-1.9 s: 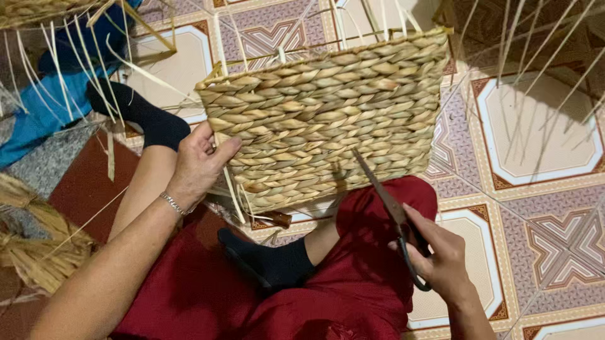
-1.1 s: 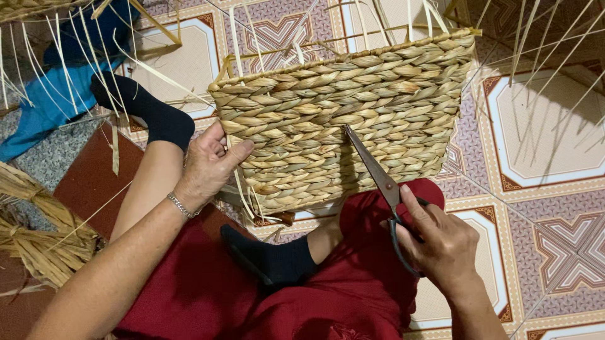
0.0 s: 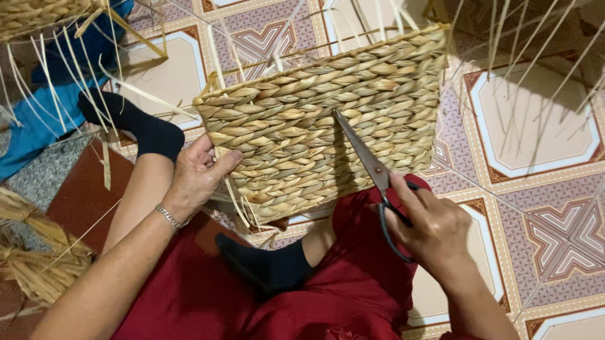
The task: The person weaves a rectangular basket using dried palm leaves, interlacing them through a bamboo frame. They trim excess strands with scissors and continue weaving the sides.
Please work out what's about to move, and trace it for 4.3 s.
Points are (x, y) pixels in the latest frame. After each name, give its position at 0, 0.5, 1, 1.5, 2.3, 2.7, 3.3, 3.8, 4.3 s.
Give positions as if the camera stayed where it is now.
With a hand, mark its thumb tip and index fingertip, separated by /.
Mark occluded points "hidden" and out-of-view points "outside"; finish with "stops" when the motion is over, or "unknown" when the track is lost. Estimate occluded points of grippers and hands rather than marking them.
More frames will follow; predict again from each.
partly woven rectangular basket: (323, 123) (321, 119) (321, 118) (321, 119) (324, 123) (321, 126) (311, 128) (333, 131) (334, 134)
large black-handled scissors: (380, 179) (433, 165) (430, 164) (435, 163) (435, 158) (427, 167) (382, 203) (377, 205) (366, 194)
left hand: (237, 155)/(240, 136) (235, 152)/(236, 135) (235, 153)/(237, 135) (235, 156)/(236, 137) (240, 162)/(241, 140) (242, 164)/(239, 144) (248, 163)/(237, 133) (257, 180)/(264, 156) (271, 186)/(277, 164)
right hand: (382, 208)/(393, 173) (434, 195)/(450, 162) (433, 195)/(448, 165) (434, 195)/(449, 162) (436, 192)/(454, 159) (423, 192)/(444, 159) (389, 236)/(393, 195) (386, 234)/(383, 200) (381, 223)/(371, 190)

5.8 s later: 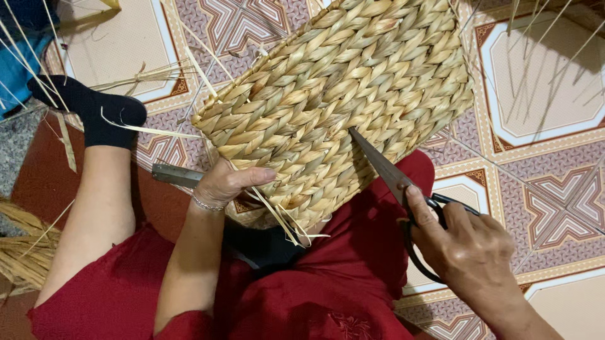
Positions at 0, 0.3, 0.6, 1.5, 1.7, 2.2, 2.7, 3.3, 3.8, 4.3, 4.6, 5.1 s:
partly woven rectangular basket: (338, 104) (338, 105) (338, 104) (334, 105) (330, 105) (333, 105) (331, 108) (338, 103) (334, 102) (339, 85) stops
large black-handled scissors: (401, 191) (405, 191) (397, 191) (414, 175) (399, 203) (397, 201) (390, 212) (359, 215) (352, 211) (364, 207) (367, 184) (352, 184)
left hand: (270, 174)/(274, 134) (269, 173)/(271, 129) (269, 175)/(272, 129) (265, 167)/(263, 126) (256, 157)/(250, 112) (255, 178)/(215, 156) (275, 190)/(279, 174) (275, 198)/(278, 170) (274, 194)/(275, 170) (260, 168)/(262, 176) (242, 161)/(249, 167) (236, 155)/(237, 149)
right hand: (418, 221)/(409, 189) (419, 223)/(418, 193) (409, 222)/(405, 189) (410, 216)/(416, 185) (399, 243)/(399, 215) (390, 245)/(395, 212) (378, 259)/(382, 215) (358, 265)/(340, 234) (351, 265)/(330, 233) (361, 269)/(343, 233) (351, 245)/(343, 209) (343, 241)/(334, 206)

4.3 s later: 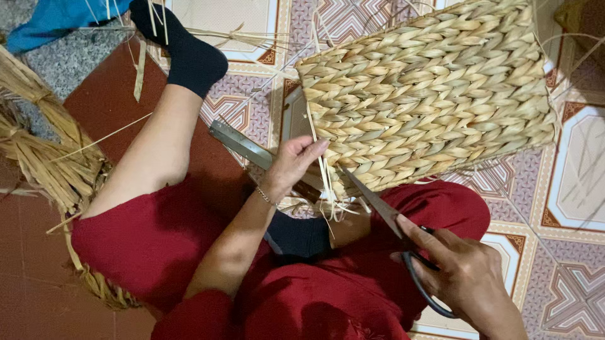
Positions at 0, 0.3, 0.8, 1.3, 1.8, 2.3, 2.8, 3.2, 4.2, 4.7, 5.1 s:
partly woven rectangular basket: (425, 96) (425, 98) (416, 103) (395, 112) (392, 87) (400, 80) (359, 54) (364, 43) outside (423, 7) (435, 3)
large black-handled scissors: (394, 223) (403, 199) (402, 194) (595, 245) (543, 237) outside stops
left hand: (325, 148)/(321, 156) (312, 136)/(314, 144) (301, 132)/(304, 127) (302, 111)/(305, 110) (288, 72)/(298, 62) (290, 67)/(293, 64) (246, 15)/(247, 5) outside (338, 78)/(336, 80) (332, 40)/outside (352, 55)/outside
right hand: (405, 258)/(403, 216) (402, 233)/(409, 196) (393, 228)/(399, 192) (506, 240)/(543, 237) (481, 236)/(509, 228) (584, 180)/(589, 178) (479, 107)/(495, 81) (435, 127)/(444, 113) (537, 22)/(530, 5) (517, 27)/(497, 5) (532, 12)/(532, 3)

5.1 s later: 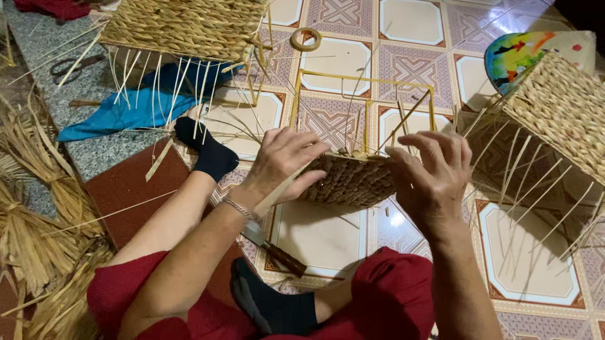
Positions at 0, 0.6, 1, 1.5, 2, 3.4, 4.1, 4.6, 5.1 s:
partly woven rectangular basket: (357, 151) (357, 147) (363, 157) (360, 158) (362, 161) (359, 161) (355, 159) (355, 155) (348, 160)
left hand: (319, 173)/(324, 147) (327, 148)/(325, 146) (329, 181)/(328, 176) (320, 180)/(328, 169) (325, 196)/(327, 167) (321, 176)/(311, 142) (354, 222)/(361, 212) (384, 199)/(393, 187) (389, 192)/(384, 191)
right hand: (396, 157)/(394, 153) (347, 188)/(346, 182) (341, 169)/(345, 152) (356, 167)/(358, 157) (334, 189)/(336, 181) (408, 183)/(411, 169) (408, 181)/(404, 177) (428, 250)/(428, 242) (422, 213)/(427, 206)

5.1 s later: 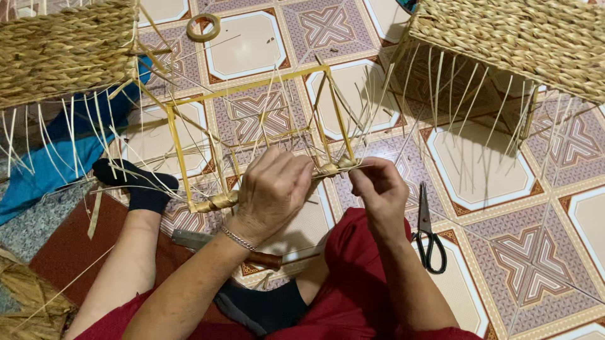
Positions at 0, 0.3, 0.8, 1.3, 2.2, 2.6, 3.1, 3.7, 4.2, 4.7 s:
left hand: (313, 165)/(309, 166) (322, 181)/(310, 177) (324, 182)/(312, 179) (298, 166)/(282, 118) (306, 157)/(270, 105) (260, 148)/(254, 126) (264, 188)/(264, 179) (322, 170)/(316, 137) (323, 160)/(310, 153) (325, 166)/(316, 170)
right hand: (355, 173)/(359, 163) (365, 167)/(364, 165) (364, 159)/(368, 160) (372, 141)/(385, 115) (335, 160)/(338, 156) (338, 159)/(342, 156) (339, 163)/(343, 158) (374, 155)/(369, 148) (372, 169)/(367, 167) (356, 135)/(353, 135)

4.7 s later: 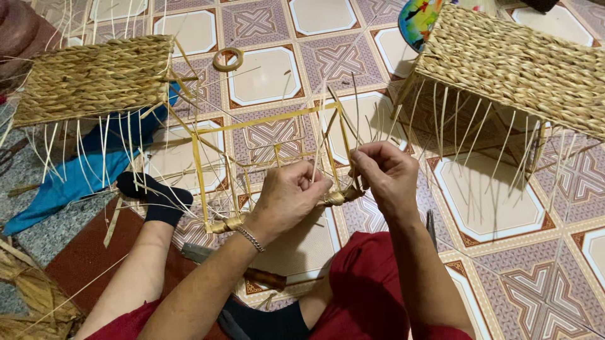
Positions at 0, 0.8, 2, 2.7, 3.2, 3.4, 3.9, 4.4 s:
partly woven rectangular basket: (276, 170) (270, 169) (281, 192) (281, 197) (278, 198) stops
large black-handled scissors: (431, 229) (431, 229) (431, 229) (428, 254) (427, 254) (472, 247) (387, 193) (381, 183)
left hand: (327, 182)/(319, 186) (317, 163)/(315, 154) (320, 110)/(319, 111) (317, 105)/(319, 105) (319, 103)/(319, 105) (318, 102)/(318, 105) (323, 104)/(321, 99) (325, 105)/(323, 100)
right hand: (357, 155)/(355, 154) (339, 147)/(334, 136) (357, 180)/(357, 166) (424, 290)/(440, 284) (431, 272)/(444, 258) (462, 257)/(461, 247) (398, 206)/(390, 188) (381, 195)/(384, 175)

